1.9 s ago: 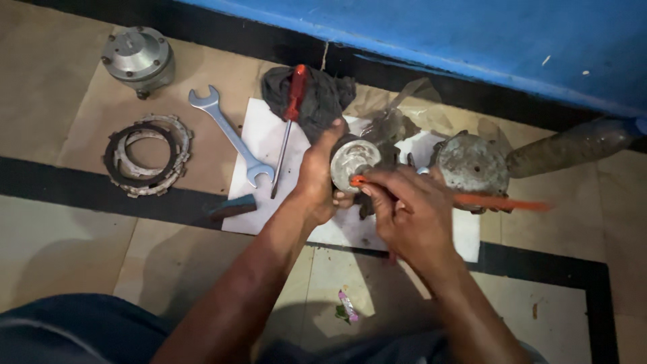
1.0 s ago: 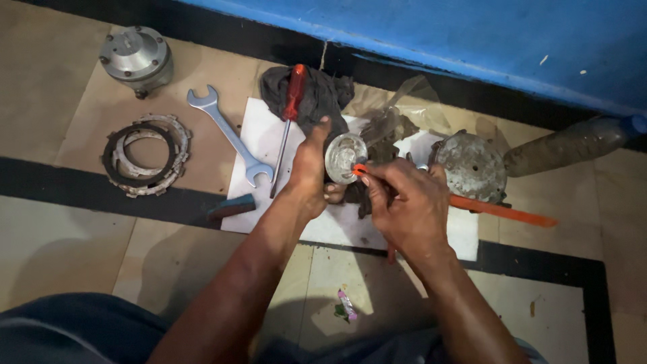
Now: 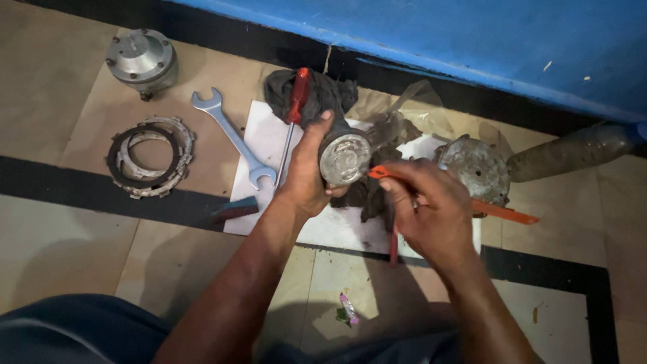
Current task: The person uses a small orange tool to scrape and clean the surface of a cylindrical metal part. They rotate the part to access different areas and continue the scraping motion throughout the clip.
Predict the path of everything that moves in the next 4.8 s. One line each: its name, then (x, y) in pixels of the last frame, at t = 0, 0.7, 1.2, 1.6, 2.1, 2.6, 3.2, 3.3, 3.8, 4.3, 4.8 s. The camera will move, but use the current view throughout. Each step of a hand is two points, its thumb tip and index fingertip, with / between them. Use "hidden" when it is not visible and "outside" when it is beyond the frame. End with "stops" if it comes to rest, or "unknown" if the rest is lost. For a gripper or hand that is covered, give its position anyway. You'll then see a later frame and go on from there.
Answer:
cylindrical metal part with silver end cap: (344, 156) (352, 166) (354, 167) (352, 164) (346, 157) (336, 153) (355, 158) (361, 158) (356, 160) (360, 161) (360, 164)
orange hacksaw blade: (453, 199) (447, 205) (447, 208) (437, 203) (478, 209) (450, 200) (445, 214) (443, 218) (448, 220) (446, 227) (443, 240)
left hand: (321, 112)/(354, 140) (340, 125)/(360, 158) (341, 127)/(358, 159) (337, 123)/(357, 152) (353, 151)/(345, 133) (310, 110)/(337, 146) (333, 113)/(369, 153) (331, 116)/(371, 130) (334, 131)/(382, 133) (346, 131)/(383, 132) (340, 126)/(375, 155)
right hand: (382, 182)/(386, 166) (360, 189)/(360, 178) (360, 186)/(359, 178) (360, 187)/(361, 174) (421, 163)/(425, 150) (391, 178)/(394, 158) (374, 185)/(378, 164) (375, 183)/(379, 161) (388, 177)/(397, 153) (375, 185)/(376, 164) (366, 184)/(370, 166)

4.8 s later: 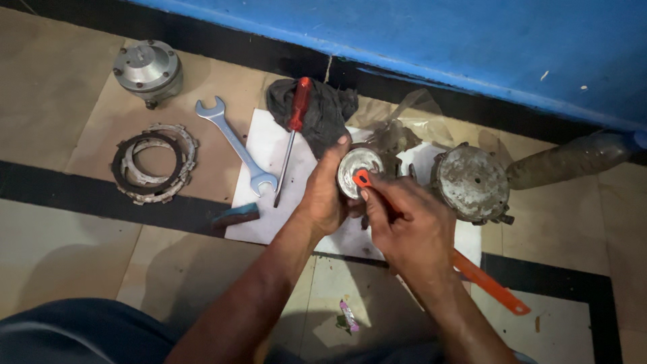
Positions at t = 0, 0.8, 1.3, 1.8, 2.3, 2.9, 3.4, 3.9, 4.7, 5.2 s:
cylindrical metal part with silver end cap: (360, 172) (357, 179) (357, 180) (357, 181) (357, 180) (356, 179) (354, 179) (351, 171) (361, 187) (359, 176)
orange hacksaw blade: (442, 247) (450, 233) (453, 234) (452, 238) (449, 240) (451, 236) (441, 235) (432, 244) (458, 247) (414, 260)
left hand: (340, 135)/(375, 163) (345, 146)/(366, 167) (349, 146)/(365, 171) (349, 147)/(365, 173) (348, 147)/(364, 170) (344, 147)/(361, 167) (341, 149)/(359, 170) (332, 148)/(359, 156) (348, 154)/(379, 170) (337, 148)/(370, 154)
right hand: (366, 191)/(369, 174) (366, 191)/(368, 175) (366, 189)/(368, 173) (366, 191)/(368, 180) (364, 188)/(367, 179) (364, 190)/(365, 179) (361, 191)/(365, 183) (363, 197)/(369, 182) (368, 210)/(365, 195) (355, 199)/(361, 184)

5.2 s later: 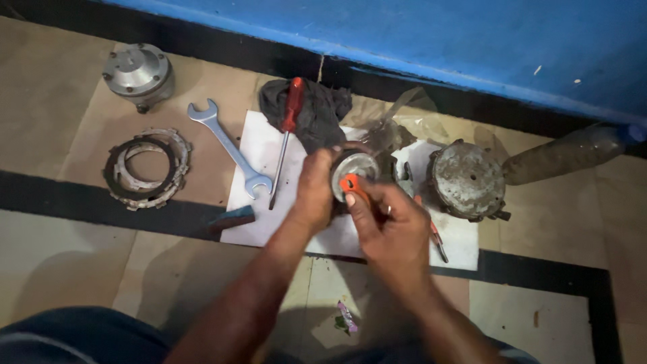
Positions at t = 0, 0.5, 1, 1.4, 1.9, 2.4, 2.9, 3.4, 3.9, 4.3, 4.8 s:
orange hacksaw blade: (409, 258) (409, 259) (424, 262) (446, 261) (440, 264) (435, 263) (450, 249) (454, 251) (458, 254) (411, 259) (452, 225)
left hand: (331, 146)/(365, 151) (332, 160)/(358, 153) (327, 155)/(358, 149) (322, 155)/(353, 148) (326, 155)/(351, 147) (318, 154)/(348, 145) (336, 149)/(369, 155) (335, 151)/(360, 157) (335, 150)/(367, 156) (326, 146)/(356, 146) (334, 142)/(366, 147)
right hand: (350, 197)/(356, 183) (356, 191)/(363, 187) (358, 197)/(361, 191) (361, 203)/(368, 203) (354, 197)/(363, 190) (359, 193)/(368, 190) (363, 202)/(370, 198) (367, 209)/(369, 205) (368, 204)/(368, 195) (353, 192)/(362, 188) (362, 183)/(365, 167)

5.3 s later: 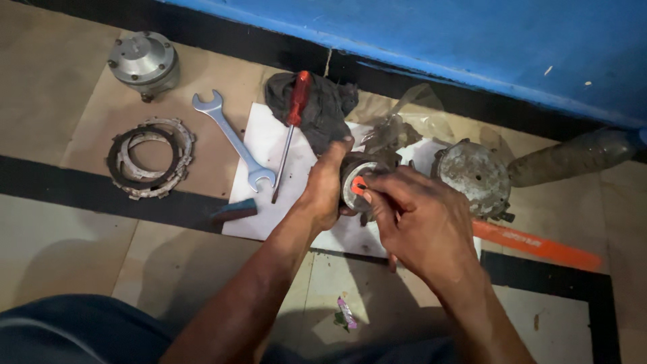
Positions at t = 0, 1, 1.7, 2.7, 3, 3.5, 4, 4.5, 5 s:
cylindrical metal part with silver end cap: (362, 183) (362, 183) (365, 182) (359, 163) (368, 181) (361, 177) stops
orange hacksaw blade: (474, 227) (480, 236) (469, 235) (413, 258) (427, 244) (459, 209) (444, 215) (453, 217) (450, 219)
left hand: (346, 136)/(374, 163) (349, 133)/(373, 158) (355, 133)/(379, 166) (333, 138)/(358, 142) (353, 150)/(378, 144) (340, 153)/(371, 161) stops
right hand: (368, 197)/(367, 186) (373, 195)/(375, 186) (371, 192)/(372, 181) (361, 197)/(363, 180) (379, 180)/(376, 167) (373, 176)/(375, 154) stops

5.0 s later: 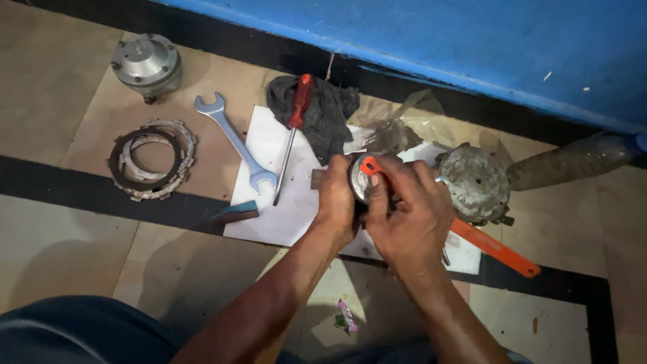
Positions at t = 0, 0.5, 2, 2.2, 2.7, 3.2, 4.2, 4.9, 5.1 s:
cylindrical metal part with silver end cap: (362, 179) (363, 181) (361, 180) (361, 179) (359, 180) (356, 168) (355, 159) (361, 155) (359, 151)
orange hacksaw blade: (451, 222) (437, 209) (462, 214) (463, 213) (460, 216) (419, 258) (416, 252) stops
left hand: (344, 158)/(369, 164) (347, 156)/(371, 172) (345, 151)/(372, 166) (342, 152)/(367, 164) (342, 153)/(366, 164) (329, 148)/(360, 142) (325, 149)/(348, 134) (330, 147)/(355, 130) (329, 145)/(353, 126)
right hand: (374, 179)/(378, 160) (370, 184)/(370, 165) (385, 175)/(383, 160) (387, 177)/(387, 158) (383, 182)/(383, 165) (362, 194)/(368, 165) (359, 188)/(366, 163) (365, 187)/(375, 159) (364, 186)/(374, 157)

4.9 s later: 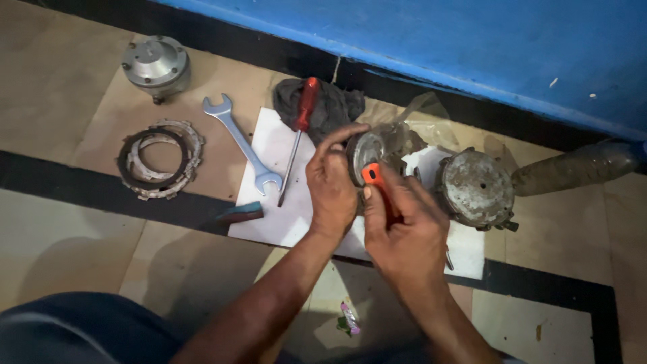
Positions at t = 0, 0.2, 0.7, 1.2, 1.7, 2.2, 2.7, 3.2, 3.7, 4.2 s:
cylindrical metal part with silver end cap: (367, 159) (365, 155) (367, 158) (365, 165) (370, 181) (364, 183) (362, 184) (360, 180) (365, 180) (368, 180)
orange hacksaw blade: (420, 255) (420, 251) (423, 257) (469, 223) (461, 228) (454, 223) (452, 225) (441, 233) (446, 237) (447, 233)
left hand: (336, 150)/(361, 134) (335, 148)/(360, 130) (336, 148)/(365, 131) (331, 115)/(382, 147) (350, 135)/(377, 158) (343, 133)/(379, 151) (347, 139)/(379, 156) (339, 134)/(372, 148) (344, 147)/(376, 155) (344, 149)/(371, 156)
right hand: (370, 190)/(381, 163) (369, 189)/(380, 160) (370, 193)/(381, 165) (401, 185)/(402, 160) (385, 184)/(384, 166) (378, 192)/(372, 175) (376, 190)/(368, 177) (396, 186)/(405, 162) (381, 185)/(387, 166) (379, 184)/(388, 162)

